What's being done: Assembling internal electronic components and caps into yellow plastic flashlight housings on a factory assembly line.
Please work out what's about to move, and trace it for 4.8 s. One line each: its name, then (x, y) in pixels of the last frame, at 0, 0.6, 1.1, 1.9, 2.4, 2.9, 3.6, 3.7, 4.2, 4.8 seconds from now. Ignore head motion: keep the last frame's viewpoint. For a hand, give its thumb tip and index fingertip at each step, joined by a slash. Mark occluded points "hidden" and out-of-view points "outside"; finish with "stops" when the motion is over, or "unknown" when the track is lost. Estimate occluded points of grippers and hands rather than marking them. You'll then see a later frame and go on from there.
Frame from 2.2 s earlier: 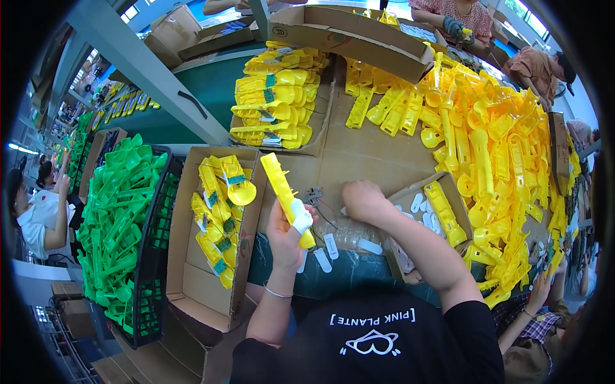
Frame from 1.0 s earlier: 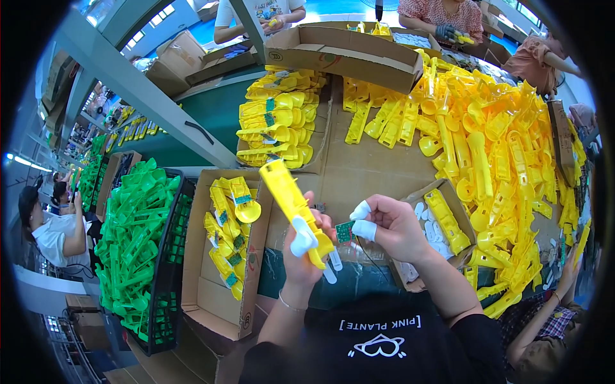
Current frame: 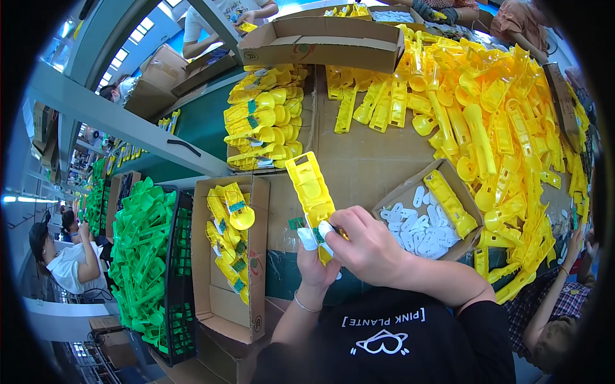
yellow flashlight housing: (313, 204) (350, 192) (377, 182) (320, 184) (327, 195) (326, 199) (356, 222) (351, 220) (356, 234) (225, 291)
green circuit board with wires: (319, 234) hidden hidden (322, 219) (333, 235) (332, 233) (355, 255) (350, 249) (346, 265) (271, 291)
white plastic switch piece: (305, 235) (329, 227) (353, 220) (311, 215) (324, 232) (320, 231) (345, 251) (339, 245) (334, 259) hidden
left hand: (304, 233)/(322, 211) (346, 226)/(348, 208) (368, 227)/(361, 198) (334, 227)/(325, 191) (350, 240)/(338, 206) (342, 242)/(337, 213) (360, 257)/(360, 215) (360, 259)/(352, 214) (349, 271)/(347, 228) (224, 297)/(206, 288)
right hand: (338, 245)/(333, 232) (361, 238)/(358, 227) (373, 223)/(373, 208) (401, 177)/(397, 167) (345, 243)/(355, 222) (362, 230)/(360, 212) (371, 195)/(369, 181) (376, 201)/(362, 184) (362, 218)/(351, 191) (391, 114)/(407, 98)

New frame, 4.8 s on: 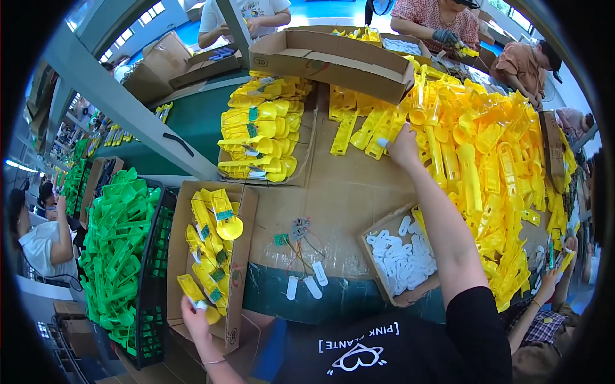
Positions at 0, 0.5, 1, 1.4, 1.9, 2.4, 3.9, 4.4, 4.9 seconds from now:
yellow flashlight housing: hidden (355, 239) (316, 226) (319, 233) (331, 244) (328, 249) (274, 243) (295, 232) (306, 229)
green circuit board with wires: (253, 305) (202, 312) stops
green circuit board with wires: (281, 239) (281, 239) (281, 239) (281, 239) (281, 239) (281, 239) (321, 248) (328, 253) (312, 254)
white plastic switch piece: hidden hidden hidden (371, 246) (344, 257) (338, 260) (286, 257) (291, 246) (289, 252)
left hand: (198, 305)/(180, 294) (327, 241)/(325, 217) (337, 257)/(318, 222) (332, 257)/(316, 221) (338, 267)/(325, 227) (346, 279)/(326, 231) (295, 263)/(283, 224) (289, 244)/(306, 221) (289, 246)/(311, 229)
right hand: (385, 143)/(402, 130) (370, 238)/(364, 204) (401, 248)/(393, 243) (380, 243)/(373, 232) (341, 265)/(344, 244) (342, 266)/(345, 255) (327, 247)/(324, 237) (335, 249)/(340, 239) (335, 252)/(328, 249)

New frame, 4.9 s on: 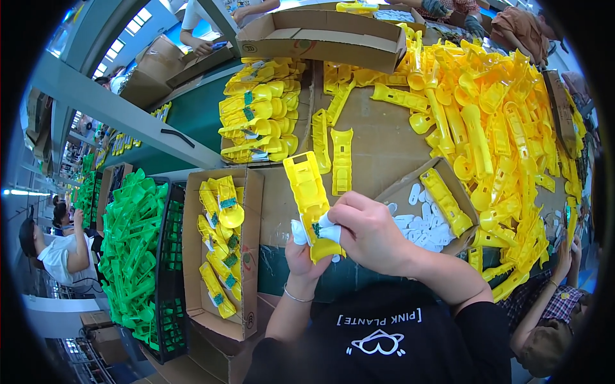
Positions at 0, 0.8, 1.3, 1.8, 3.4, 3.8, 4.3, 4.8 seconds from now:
yellow flashlight housing: (312, 204) (316, 204) (324, 201) (333, 198) (340, 208) (349, 204) (358, 206) (351, 211)
green circuit board with wires: (318, 229) (323, 234) (325, 235) (338, 232) (341, 250) (349, 239) (354, 248) (348, 247)
white plastic switch piece: (297, 229) (302, 230) (316, 227) (328, 229) (326, 245) (336, 233) (344, 242) (338, 240)
left hand: (296, 223)/(317, 204) (303, 228)/(322, 207) (309, 227)/(326, 207) (348, 236)/(334, 203) (350, 248)/(345, 220) (359, 255)/(349, 207) (362, 252)/(346, 207) (332, 240)/(346, 208)
right hand: (342, 226)/(334, 223) (341, 241)/(337, 232) (345, 244)/(339, 234) (355, 239)/(352, 232) (357, 253)/(363, 227) (364, 242)/(362, 210) (356, 244)/(357, 211) (353, 242)/(350, 209)

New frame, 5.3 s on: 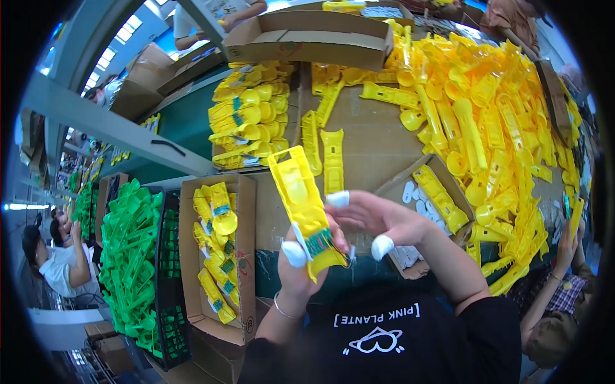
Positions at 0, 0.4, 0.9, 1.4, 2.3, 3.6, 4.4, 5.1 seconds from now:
yellow flashlight housing: (305, 211) (291, 190) (302, 205) (311, 211) (319, 207) (347, 226) (304, 248) (208, 237)
green circuit board with wires: (319, 242) (316, 238) (312, 234) (329, 248) (333, 242) (349, 258) (309, 275) (212, 241)
white plastic switch piece: (301, 241) (292, 218) (297, 233) (318, 248) (321, 244) (336, 254) (295, 272) hidden
left hand: (294, 233)/(327, 214) (286, 218)/(277, 189) (318, 240)/(318, 210) (347, 253)/(330, 212) (349, 254)/(335, 210) (356, 269)/(350, 218) (309, 280)/(302, 242) (297, 184)/(285, 168)
right hand: (361, 262)/(326, 209) (364, 254)/(357, 245) (373, 187)/(376, 178) (342, 255)/(352, 240) (339, 255)/(351, 239) (373, 200)/(364, 191) (325, 219)/(317, 193) (341, 181)/(333, 167)

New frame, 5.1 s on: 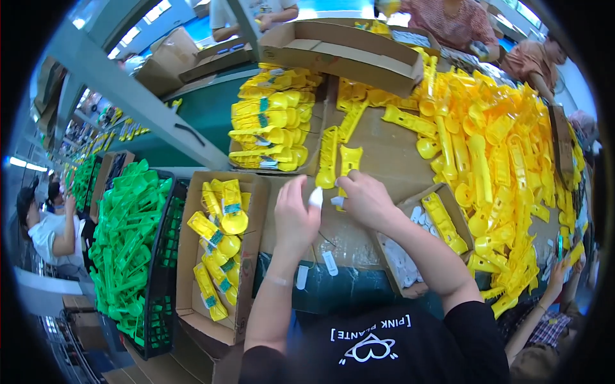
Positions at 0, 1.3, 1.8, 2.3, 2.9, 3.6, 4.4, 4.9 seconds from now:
yellow flashlight housing: (328, 157) (333, 219) (323, 237) (270, 240) (297, 242) (283, 216) (308, 210) (319, 212)
green circuit board with wires: hidden hidden hidden hidden (342, 236) (352, 239) (314, 240) (323, 243)
white plastic switch piece: hidden (354, 238) (338, 251) (281, 250) (305, 249) (300, 240) (294, 237) (308, 242)
left hand: (311, 193)/(301, 177) (350, 259)/(329, 217) (341, 268)/(315, 223) (295, 257)/(279, 235) (308, 256)/(303, 239) (304, 237)/(305, 205) (290, 233)/(314, 215) (306, 240)/(325, 219)
right hand: (351, 196)/(345, 182) (358, 236)/(358, 228) (342, 260)/(341, 254) (336, 210)/(334, 205) (336, 216)/(334, 213) (352, 238)/(352, 226) (335, 245)/(328, 236) (342, 255)/(338, 244)

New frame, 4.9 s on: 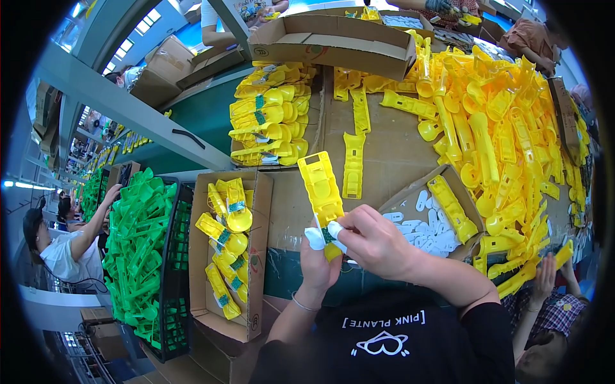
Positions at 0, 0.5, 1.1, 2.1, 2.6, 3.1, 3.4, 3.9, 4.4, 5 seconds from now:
yellow flashlight housing: (323, 203) (334, 209) (304, 194) (325, 195) (324, 196) (347, 212) (361, 229) (351, 245) (221, 259) (213, 275)
yellow flashlight housing: (353, 165) (353, 165) (353, 165) (353, 165) (353, 165) (353, 165) (353, 165) (353, 165) (349, 166) (320, 230)
green circuit board with wires: (329, 233) (340, 247) (319, 220) (341, 231) (342, 227) (345, 238) (356, 258) (343, 271) (233, 276) (215, 282)
white plastic switch piece: (314, 233) (324, 239) (298, 219) (328, 232) (331, 231) (332, 228) (345, 251) (336, 260) hidden hidden
left hand: (312, 231)/(330, 209) (345, 247)/(339, 217) (318, 219)/(323, 195) (353, 237)/(340, 206) (356, 235)/(336, 212) (320, 230)/(355, 216) (364, 265)/(359, 219) (351, 277)/(354, 233) (242, 275)/(223, 256) (330, 234)/(324, 213)
right hand: (348, 244)/(343, 233) (360, 241)/(361, 217) (350, 265)/(336, 235) (352, 245)/(362, 227) (355, 241)/(361, 227) (387, 194)/(385, 182) (383, 203)/(370, 188) (370, 212)/(364, 192) (350, 184)/(350, 163) (384, 200)/(356, 201)

